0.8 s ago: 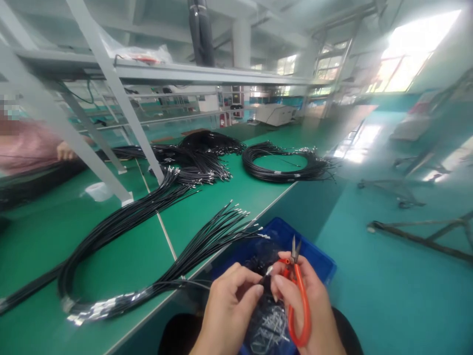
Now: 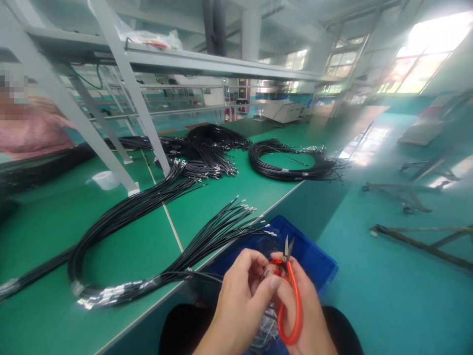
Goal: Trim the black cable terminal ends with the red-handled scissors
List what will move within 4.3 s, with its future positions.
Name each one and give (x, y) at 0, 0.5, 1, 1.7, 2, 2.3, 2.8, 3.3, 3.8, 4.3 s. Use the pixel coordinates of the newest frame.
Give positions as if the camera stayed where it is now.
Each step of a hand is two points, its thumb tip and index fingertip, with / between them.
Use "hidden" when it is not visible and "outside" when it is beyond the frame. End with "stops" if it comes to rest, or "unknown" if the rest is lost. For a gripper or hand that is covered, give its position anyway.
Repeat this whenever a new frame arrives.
red-handled scissors: (287, 286) (291, 286) (289, 279) (289, 277) (290, 283) (277, 289) (281, 304) (279, 300) (285, 304) (287, 301)
black cable: (207, 276) (204, 276) (198, 272) (203, 274) (203, 274) (202, 274) (200, 271) (205, 269) stops
left hand: (273, 276)/(269, 277) (272, 271)/(268, 275) (253, 267)/(265, 269) (266, 278)/(263, 286) (265, 275)/(262, 284) (263, 273)/(261, 281) (255, 262)/(257, 264) (261, 268)/(262, 270) (262, 267)/(263, 270) (262, 266)/(267, 271)
right hand: (270, 269)/(276, 258) (272, 271)/(277, 259) (275, 263)/(275, 253) (269, 260)/(278, 248) (274, 266)/(283, 251) (270, 270)/(276, 255) (255, 301)/(254, 297) (255, 292)/(256, 287) (267, 302)/(266, 302) (266, 297)/(266, 298)

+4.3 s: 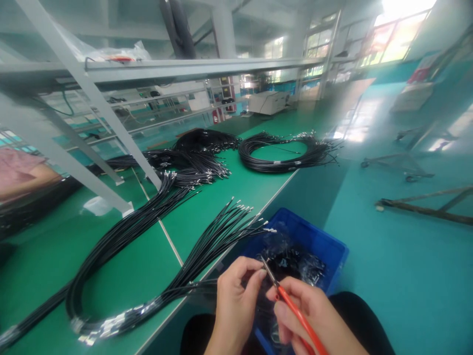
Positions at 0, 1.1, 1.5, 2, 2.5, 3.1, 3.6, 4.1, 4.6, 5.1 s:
red-handled scissors: (290, 304) (313, 294) (306, 291) (302, 314) (298, 307) (288, 269) (283, 276) (282, 276) (285, 283) (280, 311)
black cable: (205, 282) (205, 283) (207, 284) (196, 289) (199, 285) (200, 290) (198, 291) (197, 291) (200, 290) (193, 291)
left hand: (262, 270)/(267, 274) (266, 276)/(267, 285) (268, 277)/(268, 288) (262, 278)/(256, 281) (264, 279)/(259, 286) (267, 285)/(261, 293) (266, 283)/(265, 294) (262, 281)/(263, 296) (263, 278)/(267, 290) (252, 270)/(254, 281)
right hand: (267, 304)/(269, 303) (288, 277)/(293, 259) (284, 272)/(291, 255) (294, 333)/(278, 313) (280, 313)/(269, 303) (267, 268)/(272, 245) (266, 272)/(266, 254) (264, 266)/(268, 251) (266, 268)/(278, 251) (267, 291)/(270, 269)

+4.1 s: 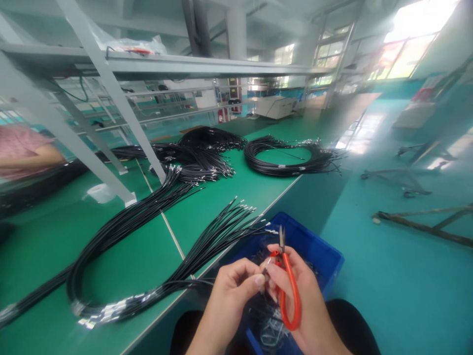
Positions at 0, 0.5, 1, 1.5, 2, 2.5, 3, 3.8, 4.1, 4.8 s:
red-handled scissors: (286, 274) (289, 281) (282, 307) (295, 303) (285, 319) (280, 294) (285, 301) (319, 284) (314, 281) (297, 284)
black cable: hidden hidden hidden hidden hidden hidden (228, 289) (213, 280) (215, 281) (204, 281)
left hand: (267, 277)/(267, 291) (266, 275)/(269, 287) (256, 266)/(258, 277) (252, 266)/(254, 280) (251, 268)/(255, 279) (271, 321)/(271, 318) (194, 257)/(194, 263) (283, 288)/(281, 287) (286, 288)/(282, 292) (275, 274)/(278, 286)
right hand: (270, 263)/(273, 250) (271, 265)/(282, 250) (270, 288)/(273, 267) (280, 310)/(267, 302) (267, 335)/(269, 315) (270, 284)/(271, 269) (270, 284)/(274, 288) (295, 271)/(303, 254) (292, 265)/(300, 250) (274, 273)/(283, 257)

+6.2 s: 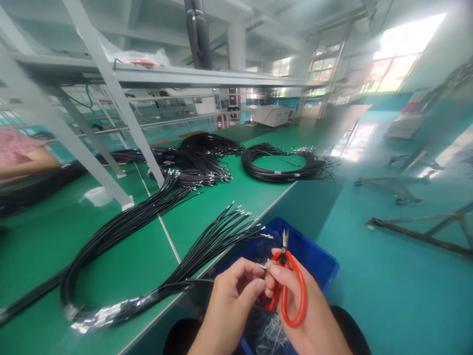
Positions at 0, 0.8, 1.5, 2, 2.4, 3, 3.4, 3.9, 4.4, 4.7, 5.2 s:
red-handled scissors: (288, 275) (291, 277) (285, 281) (287, 281) (287, 280) (289, 289) (282, 304) (278, 301) (288, 303) stops
left hand: (265, 279)/(268, 281) (265, 278)/(264, 289) (265, 266)/(265, 272) (249, 272)/(262, 261) (261, 279)/(266, 278) (254, 269)/(255, 276) (253, 264)/(256, 264) (260, 271)/(262, 271) (262, 272)/(265, 270) (263, 272)/(265, 273) (262, 271)/(267, 274)
right hand: (274, 261)/(273, 255) (269, 263)/(282, 248) (264, 267)/(278, 253) (266, 265)/(279, 253) (267, 266)/(280, 252) (273, 273)/(281, 256) (258, 312)/(261, 304) (256, 300)/(259, 292) (267, 300)/(270, 301) (264, 313)/(269, 307) (264, 309)/(270, 303)

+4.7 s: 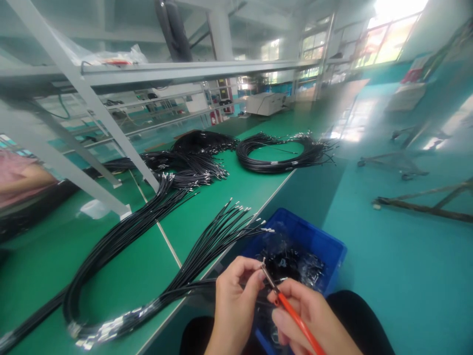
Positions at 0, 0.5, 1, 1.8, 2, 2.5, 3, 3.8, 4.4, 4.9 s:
red-handled scissors: (287, 306) (289, 303) (303, 288) (305, 279) (304, 283) (298, 293) (300, 282) (308, 312) (300, 306) (301, 302)
left hand: (264, 271)/(266, 272) (263, 270)/(268, 273) (269, 279)/(274, 285) (273, 281)/(277, 289) (271, 281)/(275, 293) (270, 278)/(275, 290) (267, 275)/(270, 287) (261, 272)/(262, 281) (264, 277)/(264, 291) (264, 275)/(265, 286)
right hand: (267, 315)/(272, 307) (267, 310)/(273, 302) (279, 273)/(288, 255) (280, 263)/(291, 252) (278, 268)/(290, 254) (285, 274)/(292, 262) (282, 263)/(294, 250) (296, 332)/(286, 309) (284, 317)/(275, 303) (282, 309)/(277, 303)

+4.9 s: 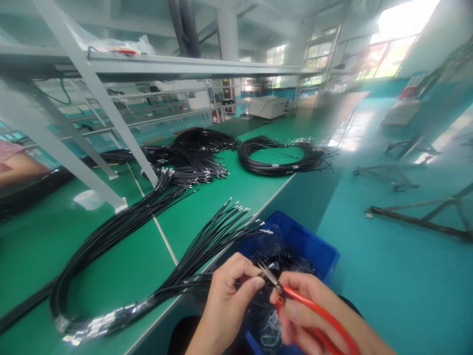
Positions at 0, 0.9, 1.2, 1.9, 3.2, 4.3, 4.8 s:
red-handled scissors: (300, 304) (312, 292) (268, 310) (313, 271) (304, 282) (297, 287) (296, 282)
black cable: (200, 278) (212, 292) hidden hidden hidden hidden hidden
black cable: hidden hidden (227, 279) (241, 291) (210, 287) (202, 290) (196, 288)
left hand: (264, 276)/(265, 286) (283, 329)/(282, 331) (220, 273)/(223, 274) (214, 258)/(216, 254) (280, 283)/(278, 291) (273, 274)/(271, 281) (256, 274)/(269, 271)
right hand: (282, 310)/(275, 304) (282, 274)/(289, 258) (261, 303)/(259, 298) (292, 253)/(299, 243) (285, 267)/(291, 254) (277, 271)/(283, 259) (280, 264)/(281, 254)

